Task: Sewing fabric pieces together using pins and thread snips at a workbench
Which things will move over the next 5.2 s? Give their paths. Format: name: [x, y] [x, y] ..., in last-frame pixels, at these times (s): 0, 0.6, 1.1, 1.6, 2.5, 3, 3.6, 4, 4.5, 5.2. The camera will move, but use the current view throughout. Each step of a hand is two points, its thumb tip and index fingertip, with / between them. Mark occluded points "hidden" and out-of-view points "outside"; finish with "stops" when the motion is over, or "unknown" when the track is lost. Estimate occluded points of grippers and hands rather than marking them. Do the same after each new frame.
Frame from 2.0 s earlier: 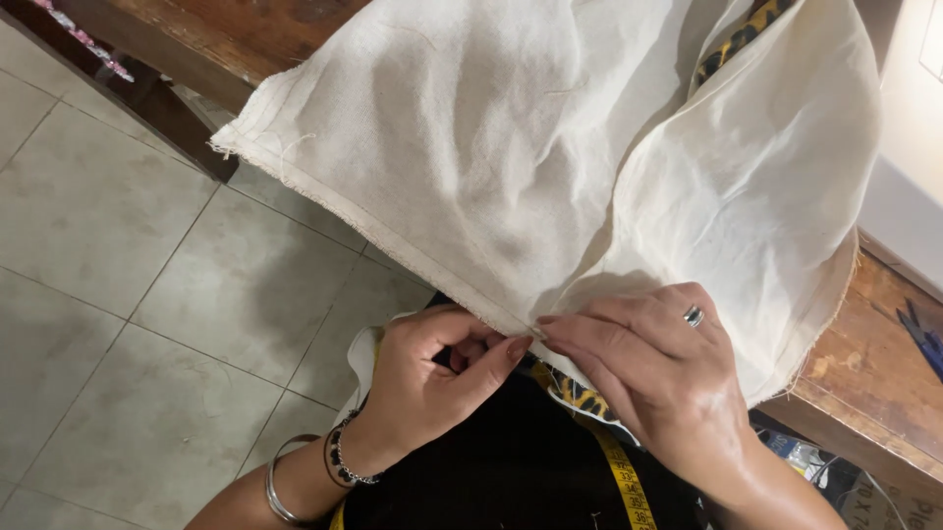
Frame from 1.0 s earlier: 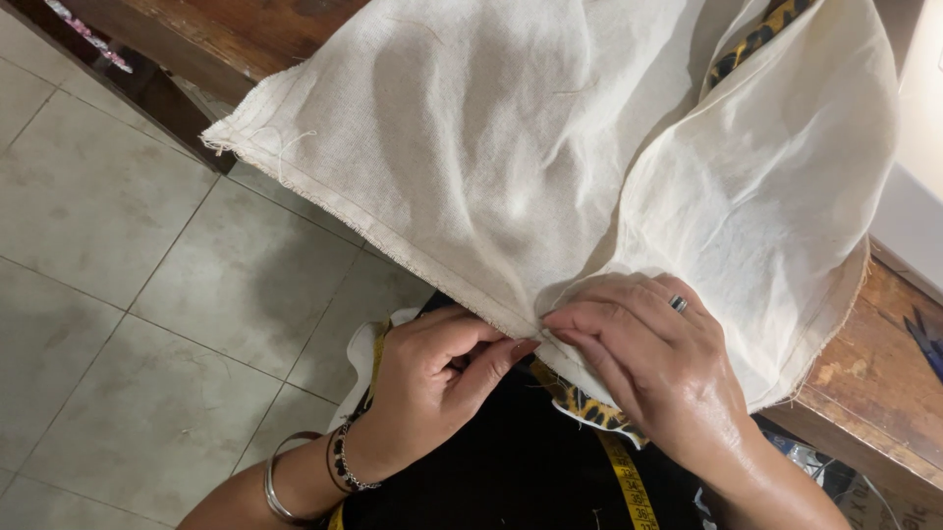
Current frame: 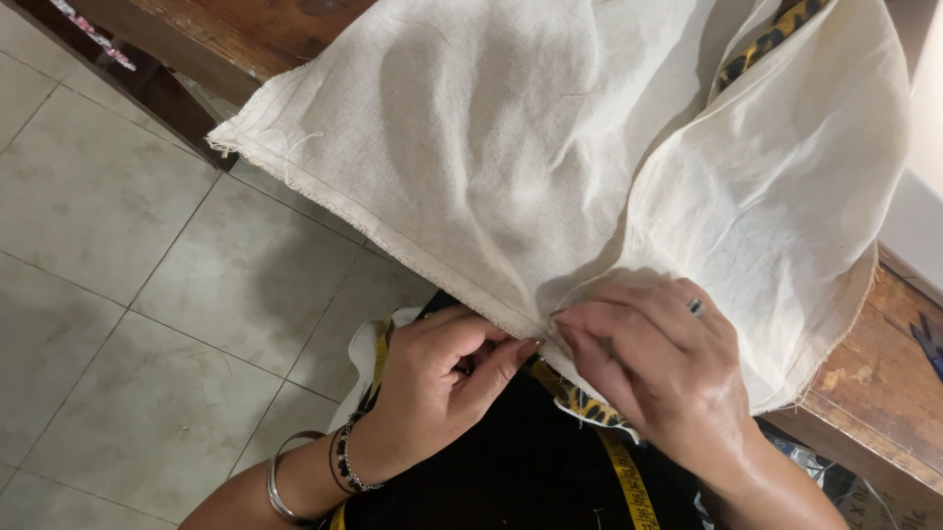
cream and mustard fabric piece with leopard trim: [601, 169] [599, 169] [589, 165] [576, 162] [556, 160] [548, 158] stops
left hand: [532, 349]/[504, 364] [529, 354]/[506, 367] [523, 351]/[498, 367] [521, 352]/[496, 371] [518, 354]/[496, 366] [511, 355]/[494, 365] [511, 355]/[500, 360] [508, 353]/[505, 347] [505, 344]/[499, 343] [510, 348]/[491, 362]
right hand: [567, 330]/[566, 319] [580, 344]/[572, 323] [566, 335]/[559, 315] [555, 336]/[546, 323] [557, 340]/[556, 324] [568, 334]/[576, 312] [536, 353]/[530, 335] [529, 325]/[530, 327] [537, 326]/[536, 332] [546, 340]/[545, 344]

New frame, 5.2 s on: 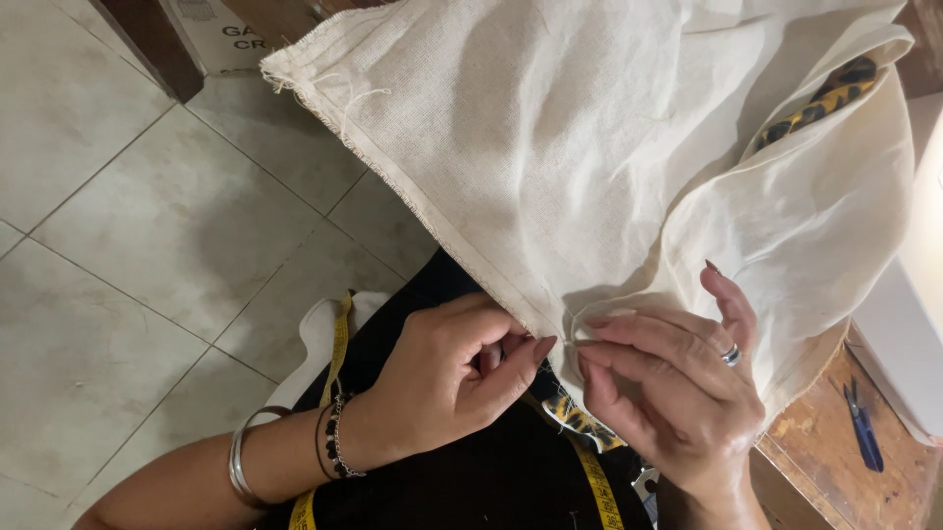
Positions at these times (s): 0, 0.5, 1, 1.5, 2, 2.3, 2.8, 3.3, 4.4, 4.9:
cream and mustard fabric piece with leopard trim: [622, 169] [624, 170] [620, 170] [624, 169] [623, 169] [624, 169] [625, 168] [623, 167] [626, 167] [645, 179]
left hand: [549, 352]/[521, 362] [551, 339]/[521, 361] [550, 337]/[502, 366] [554, 339]/[490, 373] [557, 363]/[511, 383] [556, 362]/[514, 380] [561, 369]/[539, 363] [562, 363]/[521, 378] [560, 364]/[533, 368] [542, 363]/[526, 358]
right hand: [585, 348]/[583, 352] [559, 353]/[608, 337] [583, 370]/[642, 366] [595, 360]/[649, 350] [570, 345]/[571, 334] [593, 345]/[590, 333] [607, 334]/[601, 338] [571, 344]/[569, 329] [587, 336]/[571, 319] [618, 360]/[624, 350]

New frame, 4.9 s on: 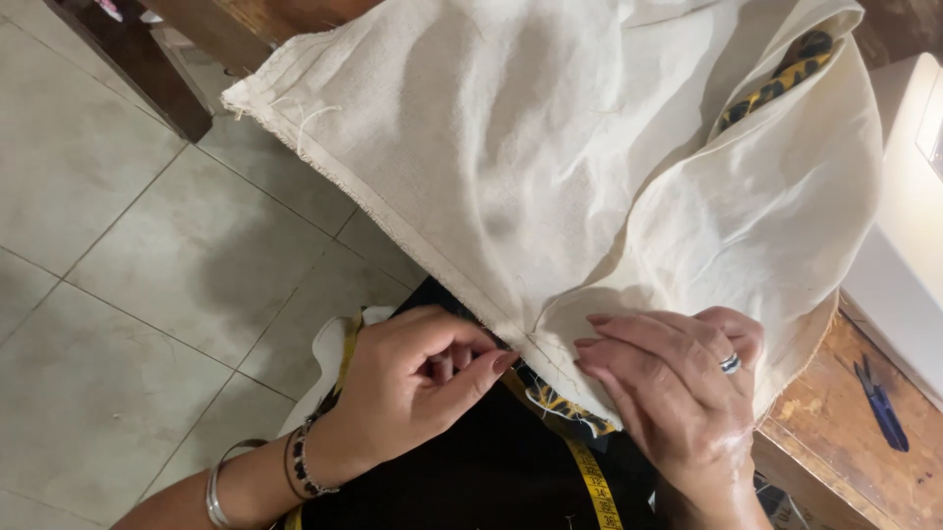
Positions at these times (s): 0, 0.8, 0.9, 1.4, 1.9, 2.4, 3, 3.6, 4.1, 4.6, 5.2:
cream and mustard fabric piece with leopard trim: [592, 177] [634, 200] [634, 200] [634, 204] [631, 201] [624, 194] [636, 198] [645, 197] [643, 199] stops
left hand: [508, 361]/[495, 358] [544, 329]/[526, 330] [527, 344]/[511, 345] [419, 341]/[423, 338] [356, 371]/[335, 353] [473, 344]/[477, 346] [539, 397]/[565, 375] [525, 376]/[524, 365] [527, 370]/[524, 366] [536, 384]/[554, 370] [552, 386]/[555, 384]
right hand: [584, 353]/[588, 344] [603, 375]/[594, 364] [604, 377]/[595, 363] [607, 358]/[611, 351] [598, 369]/[601, 360] [613, 368]/[594, 359] [584, 405]/[575, 388] [583, 394]/[588, 365] [556, 382]/[562, 371] [572, 372]/[576, 368] [548, 391]/[559, 360]

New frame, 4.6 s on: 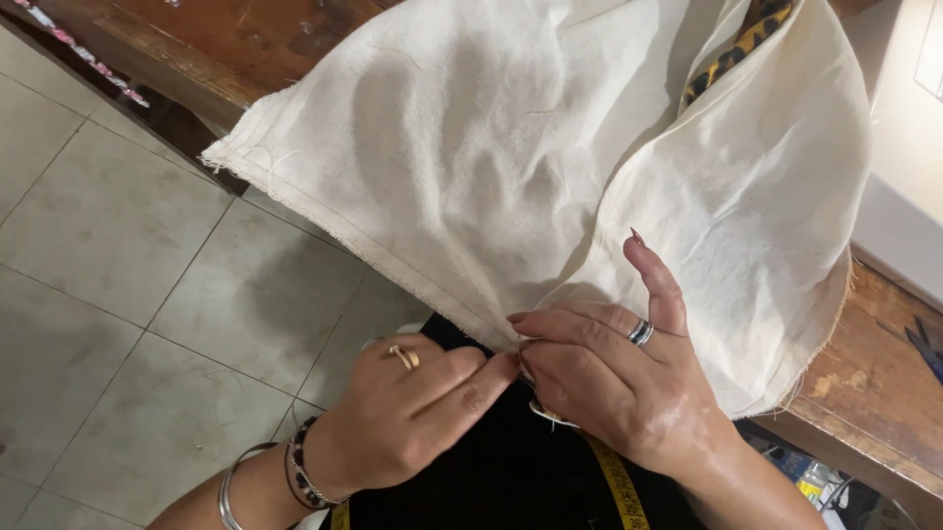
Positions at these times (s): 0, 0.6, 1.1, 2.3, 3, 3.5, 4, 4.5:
left hand: [496, 375]/[514, 360] [512, 375]/[517, 374] [508, 384]/[505, 367] [503, 400]/[519, 387] [465, 375]/[469, 376] [474, 376]/[474, 369] [490, 388]/[510, 385] [517, 395]/[513, 384]
right hand: [530, 360]/[537, 356] [513, 382]/[521, 351] [567, 372]/[558, 372] [535, 424]/[532, 405] [496, 380]/[496, 343] [505, 391]/[511, 402] [537, 373]/[515, 354] [535, 379]/[524, 372]

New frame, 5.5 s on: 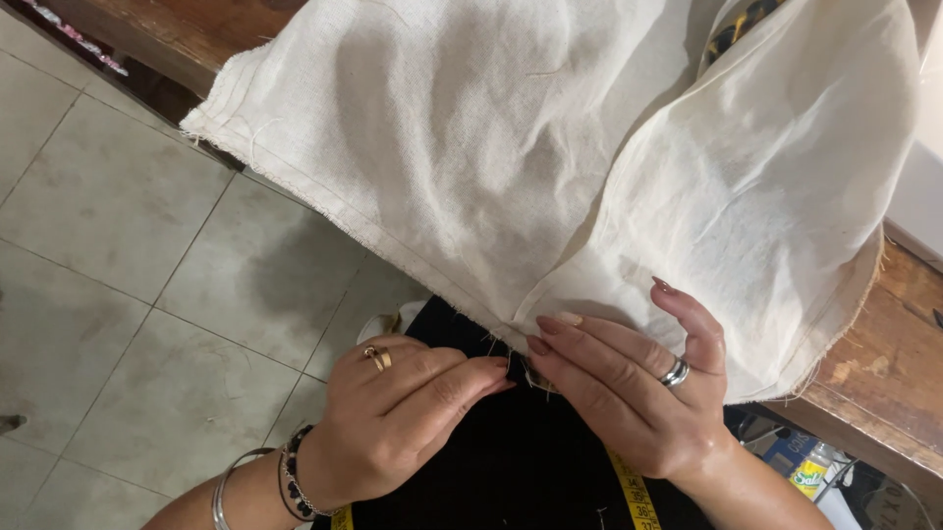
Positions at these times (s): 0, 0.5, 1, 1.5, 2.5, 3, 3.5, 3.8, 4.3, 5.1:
cream and mustard fabric piece with leopard trim: [586, 169] [594, 178] [588, 175] [590, 176] [595, 203] [590, 204] [592, 194] [582, 171] [564, 169] [566, 169]
blue thread snips: [939, 317] [939, 317] [939, 317] [939, 317] [939, 317] outside outside [551, 402] [487, 374] [479, 370]
left hand: [512, 382]/[503, 367] [497, 386]/[496, 369] [507, 382]/[493, 367] [433, 342]/[440, 333] [493, 387]/[502, 400] [487, 362]/[503, 362] [477, 372]/[503, 353] [470, 375]/[499, 355] [475, 373]/[499, 352] [468, 383]/[500, 359]
right hand: [549, 358]/[536, 346] [517, 364]/[511, 342] [548, 363]/[530, 348] [610, 323]/[611, 336] [900, 383]/[885, 378] unknown

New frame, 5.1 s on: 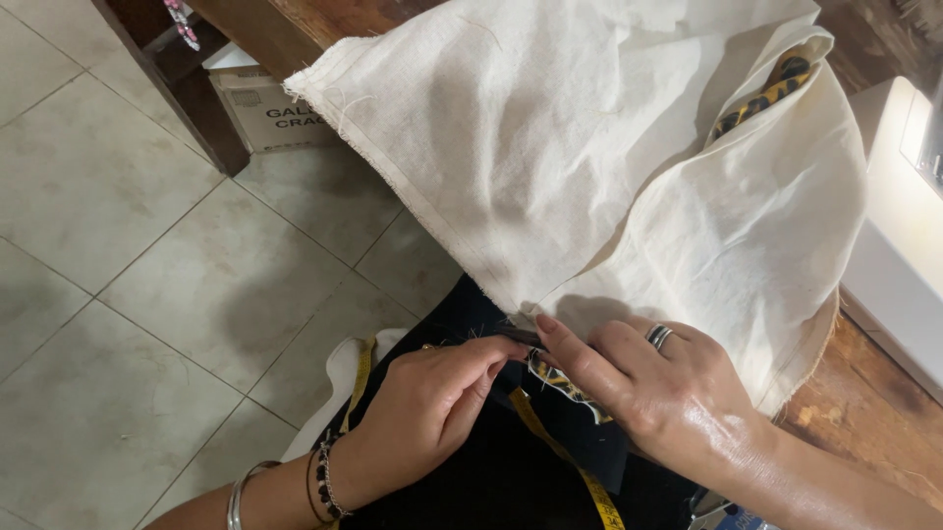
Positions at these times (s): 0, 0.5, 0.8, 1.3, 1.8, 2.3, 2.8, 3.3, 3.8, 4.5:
cream and mustard fabric piece with leopard trim: [607, 188] [671, 208] [671, 208] [692, 186] [665, 197] [762, 174] [835, 23] outside [610, 450] [545, 459]
blue thread snips: [528, 337] [830, 403] [914, 447] outside [935, 467] stops
left hand: [490, 370]/[521, 352] [422, 364]/[426, 329] [485, 370]/[493, 341] [569, 410]/[564, 400] [543, 374]/[535, 383] [767, 191]/[837, 162] unknown
right hand: [580, 346]/[543, 316] [802, 406]/[832, 369] [906, 462]/[926, 432] outside [912, 467]/[892, 489] [821, 372]/outside outside unknown

